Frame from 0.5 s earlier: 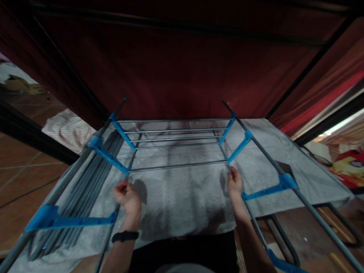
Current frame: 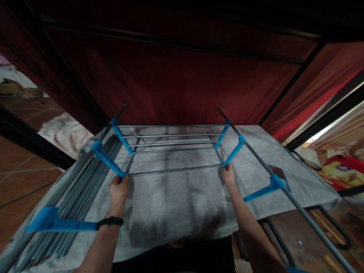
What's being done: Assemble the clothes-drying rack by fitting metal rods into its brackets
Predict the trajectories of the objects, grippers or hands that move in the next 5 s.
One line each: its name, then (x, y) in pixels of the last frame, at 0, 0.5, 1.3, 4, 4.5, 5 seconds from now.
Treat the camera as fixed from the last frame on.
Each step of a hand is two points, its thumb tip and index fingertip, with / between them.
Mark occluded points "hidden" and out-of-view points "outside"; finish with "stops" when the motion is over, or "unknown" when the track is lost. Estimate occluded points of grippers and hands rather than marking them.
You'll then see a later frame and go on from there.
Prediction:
left hand: (127, 177)/(126, 178) (128, 174)/(129, 172) (130, 173)/(130, 171) (22, 237)/(30, 238) unknown
right hand: (221, 166)/(222, 162) (223, 164)/(222, 162) (221, 170)/(223, 162) (212, 190)/(209, 182) (212, 190)/(209, 182) (213, 184)/(210, 179)

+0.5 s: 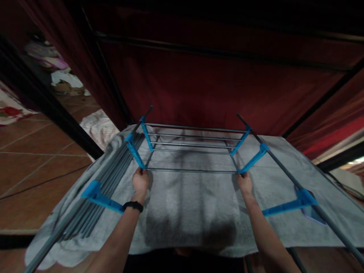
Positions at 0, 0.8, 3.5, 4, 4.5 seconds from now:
left hand: (145, 170)/(146, 169) (146, 170)/(147, 168) (60, 212)/(65, 215) unknown
right hand: (239, 174)/(237, 171) (236, 180)/(239, 172) (225, 201)/(222, 192) (225, 200)/(222, 191) (227, 195)/(224, 188)

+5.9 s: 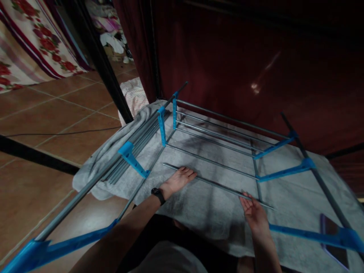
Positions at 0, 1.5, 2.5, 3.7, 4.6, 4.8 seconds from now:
gray metal rod: (215, 184) (197, 167) (204, 172) (212, 177) (205, 172) (203, 173)
left hand: (185, 177)/(195, 177) (186, 167)/(191, 167) (184, 169)/(190, 169) (183, 169)/(188, 168) (167, 161)/(157, 155) (166, 160)/(162, 159)
right hand: (250, 197)/(251, 197) (249, 180)/(253, 186) (253, 184)/(254, 186) unknown

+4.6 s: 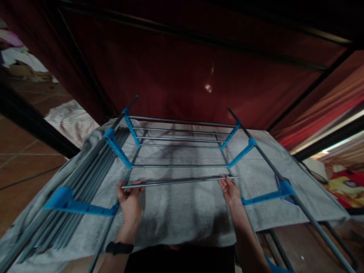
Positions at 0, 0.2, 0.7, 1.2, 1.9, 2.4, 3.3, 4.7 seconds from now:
left hand: (138, 186)/(124, 182) (136, 185)/(132, 186) (137, 182)/(137, 185) (141, 181)/(139, 185) (142, 181)/(140, 187) (150, 180)/(147, 183) (131, 184)/(129, 183) (147, 180)/(143, 184)
right hand: (224, 175)/(229, 180) (223, 175)/(228, 180) (228, 177)/(229, 180) (228, 176)/(228, 180) (228, 179)/(230, 184) (227, 180)/(230, 182) (227, 180)/(232, 184) (227, 184)/(236, 184)

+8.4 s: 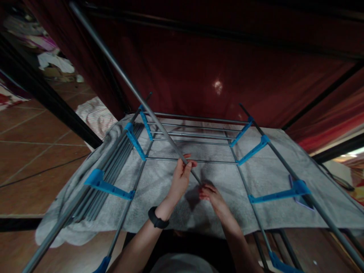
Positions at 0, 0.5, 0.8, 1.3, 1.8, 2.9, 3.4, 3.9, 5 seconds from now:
gray metal rod: (154, 118) (205, 112) (212, 145) (195, 165) (190, 177) (197, 179) (199, 180) (200, 179) (196, 180)
left hand: (193, 161)/(190, 157) (187, 167)/(187, 162) (180, 171)/(183, 169) (166, 176)/(175, 172) (167, 185)/(178, 181) (157, 181)/(163, 178) (152, 180)/(154, 174) (151, 180)/(152, 174) (148, 172)/(143, 174)
right hand: (200, 187)/(201, 187) (199, 187)/(200, 186) (211, 183)/(212, 180) (220, 179)/(220, 176) (229, 180)/(230, 179) (236, 180)/(238, 183) (237, 182)/(239, 183) stops

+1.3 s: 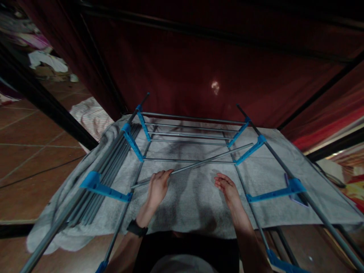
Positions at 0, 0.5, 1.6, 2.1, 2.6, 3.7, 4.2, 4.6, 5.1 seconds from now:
gray metal rod: (193, 165) (189, 178) (196, 180) (198, 180) (199, 180) (195, 181) (194, 180) (191, 179) (188, 176)
left hand: (165, 178)/(174, 173) (166, 186)/(176, 182) (155, 182)/(161, 179) (150, 181)/(153, 176) (149, 181)/(150, 175) (146, 174)/(141, 176) (148, 175)/(143, 178) (148, 176)/(142, 178) (148, 171)/(143, 180)
right hand: (219, 179)/(218, 176) (228, 180)/(229, 179) (234, 180)/(236, 183) (235, 182)/(237, 183) (236, 182)/(238, 182) (234, 183)/(237, 184) (233, 182)/(235, 183) (231, 181)/(235, 181) (227, 173)/(231, 176)

